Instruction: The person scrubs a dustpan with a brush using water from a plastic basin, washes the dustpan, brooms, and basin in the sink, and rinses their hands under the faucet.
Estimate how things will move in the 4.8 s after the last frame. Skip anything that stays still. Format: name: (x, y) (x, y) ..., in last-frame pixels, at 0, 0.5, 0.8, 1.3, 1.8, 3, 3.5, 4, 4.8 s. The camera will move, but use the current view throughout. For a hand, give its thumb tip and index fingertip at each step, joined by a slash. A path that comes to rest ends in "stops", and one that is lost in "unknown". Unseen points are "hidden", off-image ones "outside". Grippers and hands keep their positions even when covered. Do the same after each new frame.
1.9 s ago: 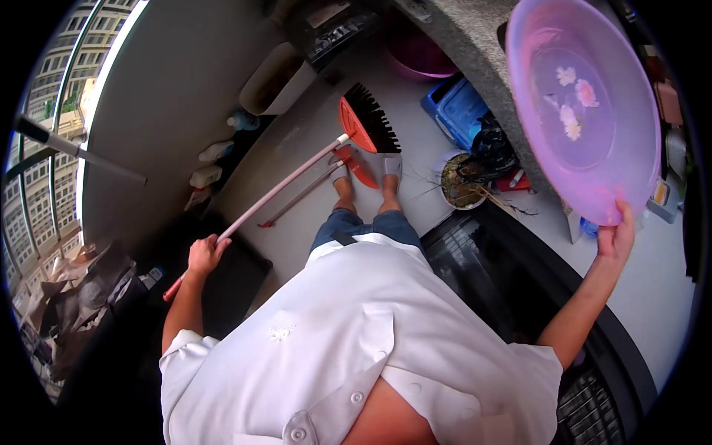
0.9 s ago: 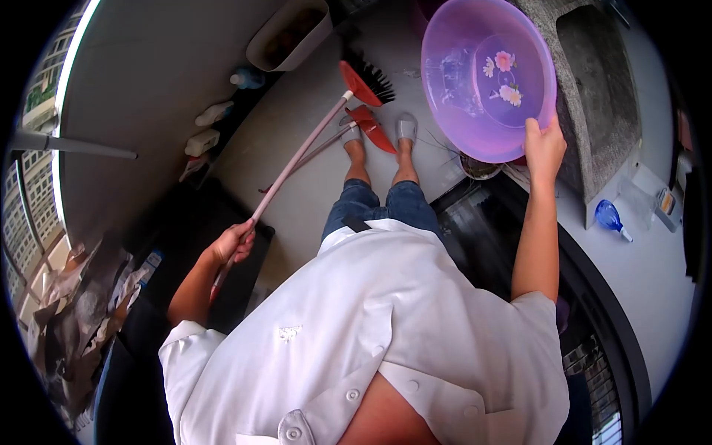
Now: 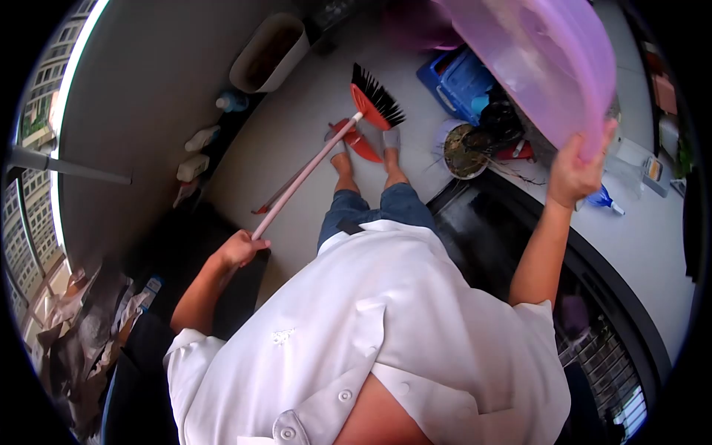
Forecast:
purple plastic basin with flower print: (540, 67) (596, 103) (576, 92) (580, 72) stops
red broom with pink handle: (323, 152) (360, 168) (360, 168) (393, 142) (371, 158) (416, 104) (439, 89) outside outside
red long-handled dustpan: (354, 140) (354, 140) (354, 140) (354, 140) (354, 140) (303, 161) (281, 180) (261, 185) (217, 210)
left hand: (269, 244)/(256, 254) (298, 289)/(279, 295) (321, 282)/(306, 290) (311, 300)/(296, 302) (307, 211)/(327, 222) (328, 195)/(317, 182) (332, 206)/(318, 198) (297, 221)/(286, 207) (257, 236)/(247, 226)
right hand: (584, 134)/(609, 123) (597, 139)/(597, 138) (584, 124)/(582, 121) (403, 144)/(385, 150) (368, 123)/(366, 128) (493, 139)/(505, 152) (524, 125)/(532, 130) outside unknown

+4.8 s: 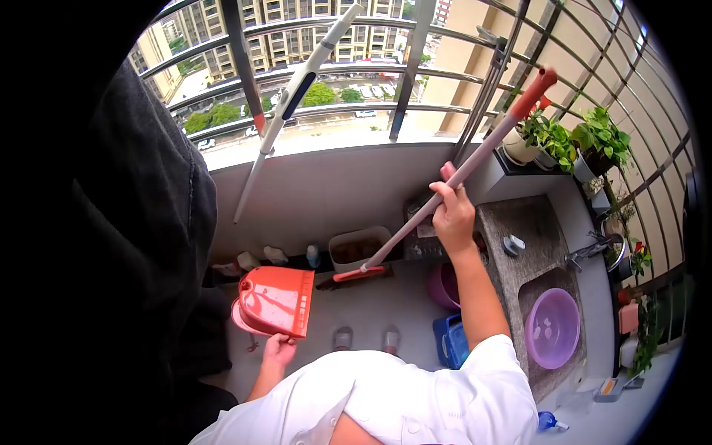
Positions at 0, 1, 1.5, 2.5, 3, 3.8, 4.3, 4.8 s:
red broom with pink handle: (421, 215) (395, 230) (399, 212) (389, 248) (421, 252) (400, 271) (316, 237) (297, 206)
red long-handled dustpan: (273, 301) (308, 267) (328, 217) (365, 218) (380, 230) (271, 260) (252, 232) (250, 237)
left hand: (286, 336)/(284, 326) (337, 290)/(334, 283) (374, 244)/(366, 236) (316, 273)/(340, 274) (256, 247)/(265, 242) (216, 184)/(223, 192) (197, 158)/(205, 157) (191, 187)/(191, 189)
right hand: (444, 197)/(436, 187) (389, 182)/(381, 199) (384, 204)/(380, 198) (408, 202)/(396, 184) (419, 241)/(413, 221) (384, 261)/(386, 264) (296, 234)/(307, 235) (275, 177)/(280, 189)

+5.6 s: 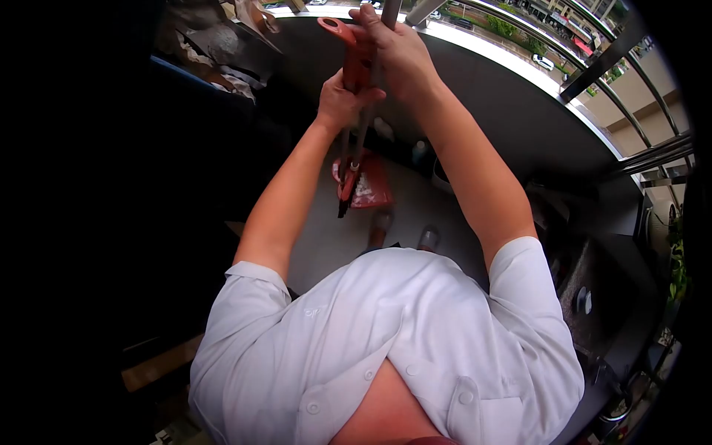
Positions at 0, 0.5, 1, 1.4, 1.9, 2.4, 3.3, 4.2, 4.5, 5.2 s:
red broom with pink handle: (365, 117) (348, 117) (321, 89) (309, 78) (318, 98) (375, 181) (428, 289) (475, 351) (500, 376) (564, 393)
red long-handled dustpan: (363, 179) (374, 156) (342, 164) (340, 164) (359, 160) (317, 164) (363, 182) (485, 213) (549, 236) (631, 305)
left hand: (383, 93)/(371, 72) (361, 79)/(355, 72) (336, 68)/(327, 51) (315, 54)/(299, 41) (338, 89)/(328, 89) (403, 192)/(407, 184) (394, 245)/(415, 238) (448, 394)/(468, 406) (443, 390)/(448, 388) (538, 342)/(562, 330)
right hand: (367, 11)/(353, 36) (333, 8)/(313, 22) (313, 50)/(319, 31) (354, 99)/(361, 80) (396, 352)/(396, 376) (444, 205)/(452, 173) (452, 322)/(460, 326) (433, 426)/(438, 434) (444, 435)/(448, 440) (511, 421)/(510, 429)

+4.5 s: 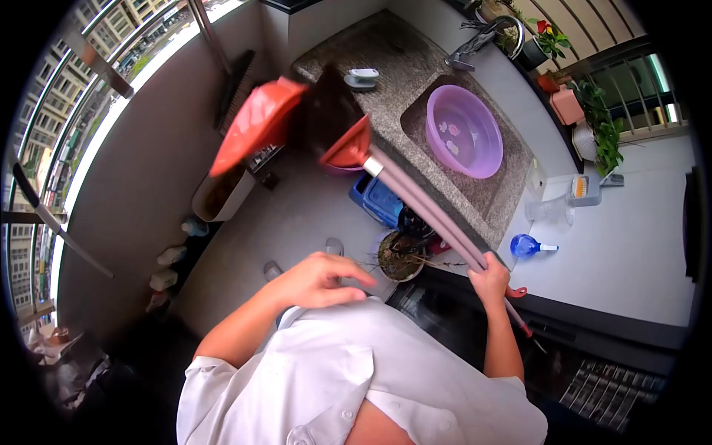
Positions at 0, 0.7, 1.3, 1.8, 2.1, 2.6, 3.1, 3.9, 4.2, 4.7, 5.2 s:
red broom with pink handle: (406, 197) (465, 110) (431, 122) (430, 130) stops
red long-handled dustpan: (260, 123) (391, 18) (393, 27) stops
white and grey scrub brush: (360, 79) (360, 79) (370, 73) (367, 73) (472, 134) (564, 179) (568, 172) (599, 190) stops
left hand: (363, 296)/(370, 285) (378, 145)/(371, 114) (366, 83)/(368, 64) (369, 78)/(365, 68) (475, 130)/(472, 126) (565, 171)/(563, 172) (571, 168)/(564, 166) (487, 80)/(485, 81) (490, 58)/(488, 60) (489, 35)/(487, 41) (465, 40)/(464, 40)
right hand: (474, 266)/(482, 261) (487, 175)/(498, 175) (456, 165)/(476, 158) (481, 160)/(500, 159) (492, 145)/(501, 148) (579, 184)/(582, 176) (574, 183)/(591, 167) (603, 182)/(611, 195) (599, 182)/(608, 190) (589, 188)/(600, 195) (508, 178)/(506, 178)

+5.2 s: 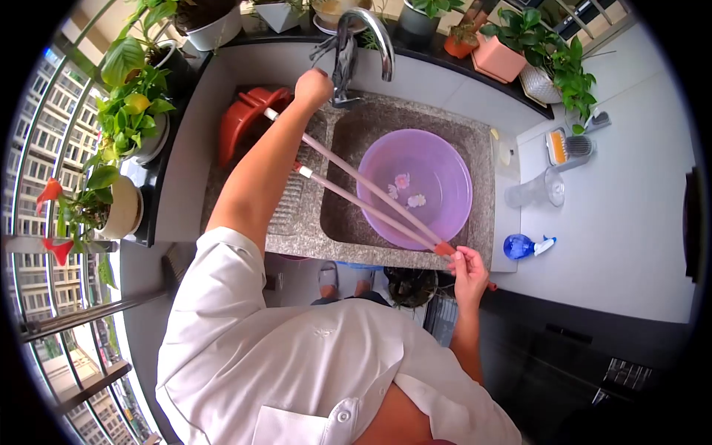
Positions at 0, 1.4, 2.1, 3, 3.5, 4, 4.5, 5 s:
purple plastic basin with flower print: (414, 188) (414, 188) (414, 188) (414, 188) (414, 188) (414, 188) (409, 175) (420, 172)
left hand: (328, 81)/(327, 78) (381, 126)/(387, 134) (398, 127)/(400, 138) (386, 112)/(387, 130) (385, 111)/(389, 127) (382, 154)/(380, 149) (354, 151)/(356, 147) (324, 202)/(314, 201)
right hand: (459, 252)/(458, 247) (367, 126)/(358, 128) (380, 107)/(378, 115) (389, 108)/(378, 118) (388, 112)/(369, 117) (380, 129)/(387, 135) (452, 196)/(449, 198) (465, 185)/(465, 184)

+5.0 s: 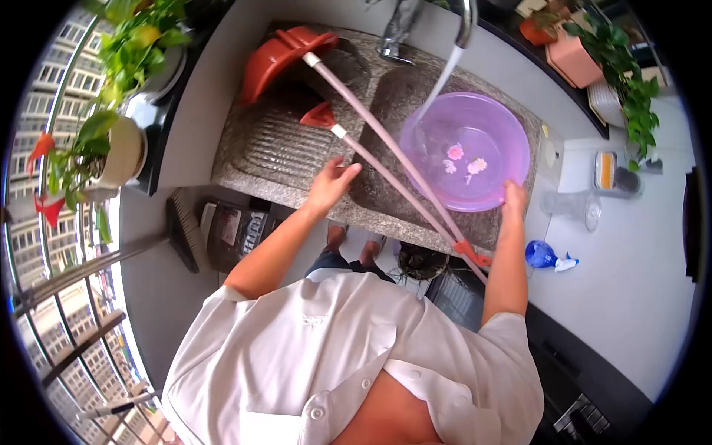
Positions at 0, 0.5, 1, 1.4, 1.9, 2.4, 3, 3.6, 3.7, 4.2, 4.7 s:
purple plastic basin with flower print: (464, 151) (535, 147) (575, 170) (571, 174) (573, 186) (540, 193) (321, 214) (255, 212) (255, 205) (261, 193) (249, 208)
red broom with pink handle: (384, 172) (386, 161) (390, 152) (376, 159) (375, 178) (368, 177) (382, 187) stops
red long-handled dustpan: (285, 61) (285, 61) (285, 61) (285, 61) (285, 61) (285, 61) (285, 61) (301, 65) (301, 62) (330, 47) (332, 72)
left hand: (357, 166)/(344, 161) (392, 157)/(397, 165) (392, 145)/(397, 155) (382, 155)/(386, 161) (375, 170)/(381, 176) (370, 192)/(368, 197) (283, 235)/(275, 213) (234, 289)/(222, 269) (233, 285)/(220, 265) (227, 271)/(215, 250) (220, 283)/(208, 265)
right hand: (507, 180)/(507, 178) (578, 203)/(593, 193) (595, 246)/(614, 240) (597, 251)/(616, 249) (593, 268)/(613, 273) (559, 257)/(561, 252) (423, 219)/(422, 198) (425, 146)/(435, 131) (423, 145)/(429, 137) (479, 154)/(485, 149) (472, 163)/(480, 151)

